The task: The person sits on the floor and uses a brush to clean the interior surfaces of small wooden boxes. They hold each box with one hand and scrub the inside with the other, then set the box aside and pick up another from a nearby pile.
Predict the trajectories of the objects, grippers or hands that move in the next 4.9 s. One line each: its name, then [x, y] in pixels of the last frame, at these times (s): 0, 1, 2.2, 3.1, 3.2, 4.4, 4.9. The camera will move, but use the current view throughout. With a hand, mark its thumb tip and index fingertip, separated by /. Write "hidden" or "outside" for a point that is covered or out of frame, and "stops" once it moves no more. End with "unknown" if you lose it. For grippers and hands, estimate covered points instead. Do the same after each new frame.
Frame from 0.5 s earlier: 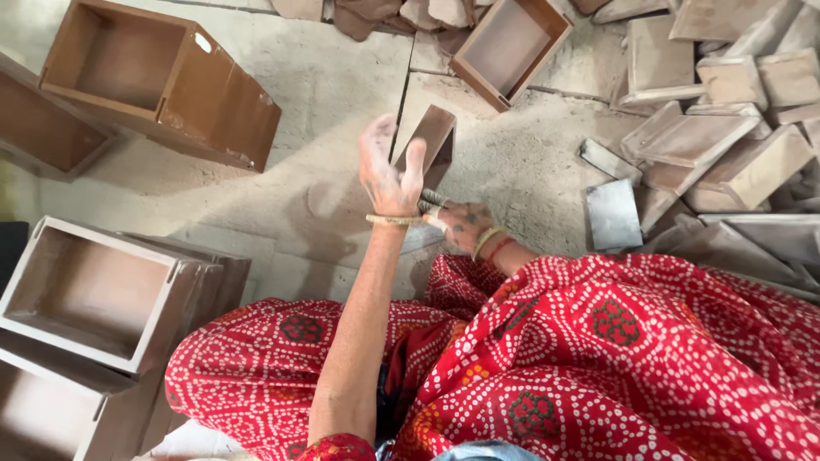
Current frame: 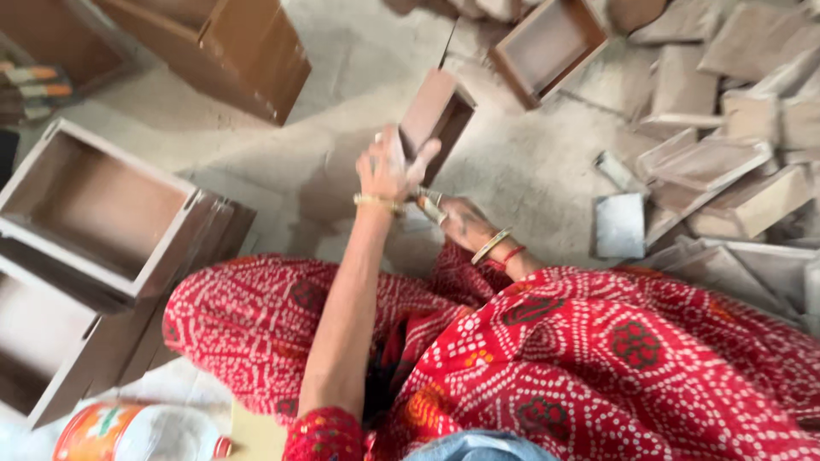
small brown wooden box: [436, 125] [421, 147] [417, 150] [436, 169] [439, 170] [434, 161] [436, 169]
flat grey metal scraper: [420, 200] [441, 166] [520, 149] [465, 153] [477, 162] [486, 226] [500, 196]
left hand: [433, 153]/[395, 141] [430, 156]/[390, 157] [401, 148]/[379, 139] [416, 172]/[392, 155] [417, 174]/[392, 157] [408, 147]/[378, 125] [408, 198]/[382, 193]
right hand: [429, 211]/[429, 211] [451, 196]/[440, 187] [529, 174]/[525, 158] [476, 169]/[477, 150] [482, 176]/[487, 155] [496, 222]/[504, 225] [502, 229]/[509, 231]

